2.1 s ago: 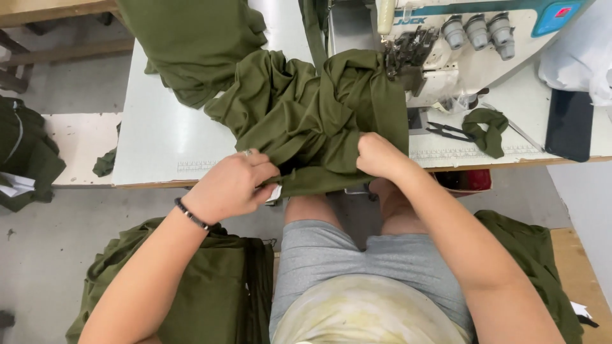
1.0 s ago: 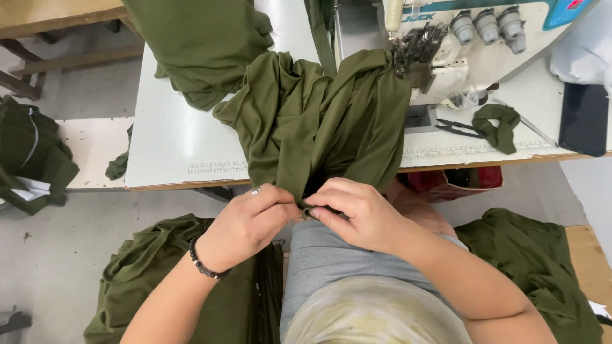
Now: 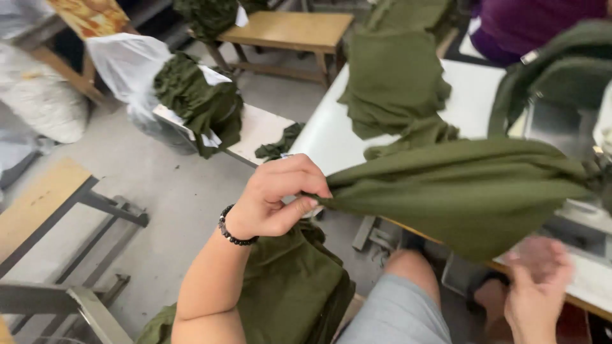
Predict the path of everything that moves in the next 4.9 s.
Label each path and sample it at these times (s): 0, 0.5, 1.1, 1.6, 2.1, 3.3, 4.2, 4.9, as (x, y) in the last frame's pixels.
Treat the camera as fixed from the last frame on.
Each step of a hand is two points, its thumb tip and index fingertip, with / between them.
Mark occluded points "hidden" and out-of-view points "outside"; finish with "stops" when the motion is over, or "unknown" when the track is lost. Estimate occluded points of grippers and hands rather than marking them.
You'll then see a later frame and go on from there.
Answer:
olive green shirt: (459, 186) (424, 178) (441, 207) (427, 205) (434, 212) (440, 208) (450, 206) (447, 218)
left hand: (315, 193)/(327, 197) (313, 267)/(313, 269) (343, 299)/(337, 320) unknown
right hand: (515, 255)/(552, 247) (442, 166)/(441, 155) (521, 211)/(532, 213) (538, 207)/(531, 209) (534, 197)/(536, 201) (527, 204)/(520, 204) (533, 191)/(525, 206) (515, 231)/(517, 225)

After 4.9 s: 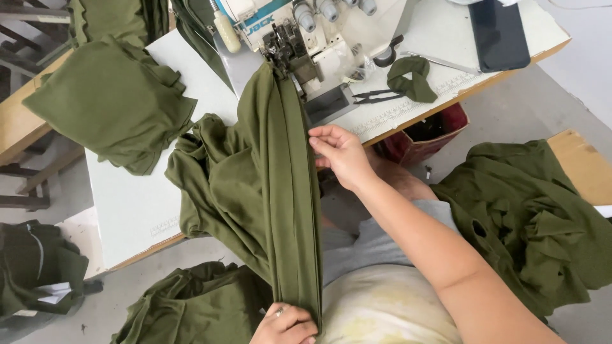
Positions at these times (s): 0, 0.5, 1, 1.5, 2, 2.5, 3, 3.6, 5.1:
olive green shirt: (256, 186) (255, 178) (253, 170) (253, 150) (252, 144) (251, 151) (251, 144) (245, 138) (215, 130)
right hand: (312, 142)/(309, 136) (306, 150)/(309, 162) (295, 118)/(309, 134) (301, 118)/(308, 130) (302, 128)/(304, 134) (304, 130)/(315, 129) (303, 130)/(317, 134) (297, 107)/(313, 105) (297, 83)/(288, 76)

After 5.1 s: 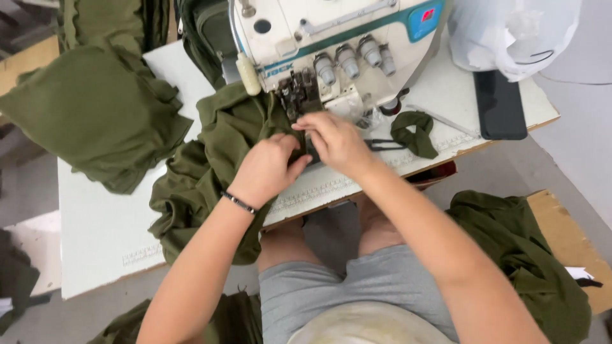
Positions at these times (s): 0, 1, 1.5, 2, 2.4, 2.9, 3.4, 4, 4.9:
olive green shirt: (215, 167) (235, 176) (226, 184) (229, 173) (244, 175) (247, 177) (242, 185) (245, 180) (226, 176)
left hand: (301, 158)/(296, 149) (278, 118)/(284, 118) (286, 140)/(288, 134) (289, 134)/(288, 132) (282, 130)/(287, 130) (287, 134)/(292, 134) (288, 151)/(295, 144) (291, 144)/(297, 141) (294, 144)/(299, 141)
right hand: (307, 128)/(299, 122) (292, 131)/(296, 115) (301, 149)/(318, 140) (300, 168)/(313, 156) (298, 172)/(308, 161) (300, 173)/(308, 163) (309, 165)/(298, 159) (307, 164)/(305, 167) (309, 161)/(307, 165)

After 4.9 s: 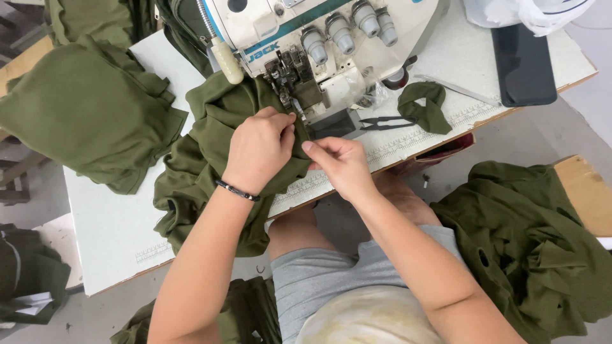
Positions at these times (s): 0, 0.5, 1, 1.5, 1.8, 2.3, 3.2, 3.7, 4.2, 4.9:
olive green shirt: (218, 167) (221, 160) (224, 165) (224, 165) (217, 158) (222, 166) (218, 169) (230, 182) (234, 174) (206, 192)
left hand: (287, 127)/(293, 123) (297, 136)/(295, 116) (292, 164)/(289, 172) (292, 172)/(284, 172) (272, 168)/(261, 174) (292, 180)/(294, 183) (296, 140)/(296, 135) (248, 105)/(248, 84) (235, 72)/(239, 80) (103, 243)/(102, 217)
right hand: (304, 144)/(303, 149) (308, 149)/(323, 149) (301, 127)/(319, 122) (308, 131)/(321, 131) (295, 143)/(308, 135) (298, 137)/(297, 139) (303, 139)/(309, 140) (299, 121)/(315, 119) stops

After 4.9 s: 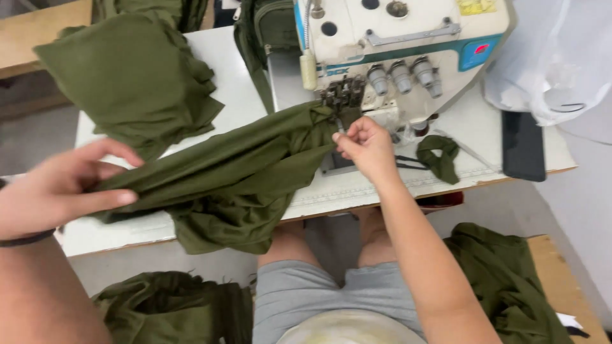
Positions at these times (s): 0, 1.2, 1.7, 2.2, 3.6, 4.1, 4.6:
olive green shirt: (239, 177) (168, 188) (235, 209) (248, 211) (270, 212) (290, 212) (298, 191)
left hand: (129, 198)/(137, 172) (55, 321)/(58, 303) unknown
right hand: (337, 135)/(349, 138) (198, 150)/(183, 142) (316, 165)/(311, 152) (316, 175)/(313, 171) (331, 169)/(328, 158) (327, 164)/(327, 173) (329, 170)/(331, 180)

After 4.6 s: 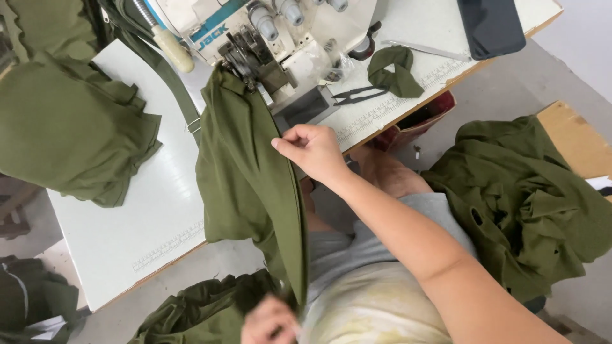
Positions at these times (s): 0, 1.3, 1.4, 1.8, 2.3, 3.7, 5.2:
olive green shirt: (253, 177) (203, 194) (207, 196) (208, 191) (221, 183) (221, 193) (214, 163)
left hand: (299, 321)/(297, 327) outside/(263, 343) outside/(287, 343) (300, 339)/(298, 334) (316, 323)/(319, 324) (336, 305)/(338, 292) (304, 234)/(304, 227)
right hand: (276, 142)/(283, 151) (280, 128)/(299, 131) (281, 123)/(297, 128) (282, 131)/(287, 122) (281, 141)/(296, 161) (294, 158)/(312, 177) (307, 149)/(275, 156)

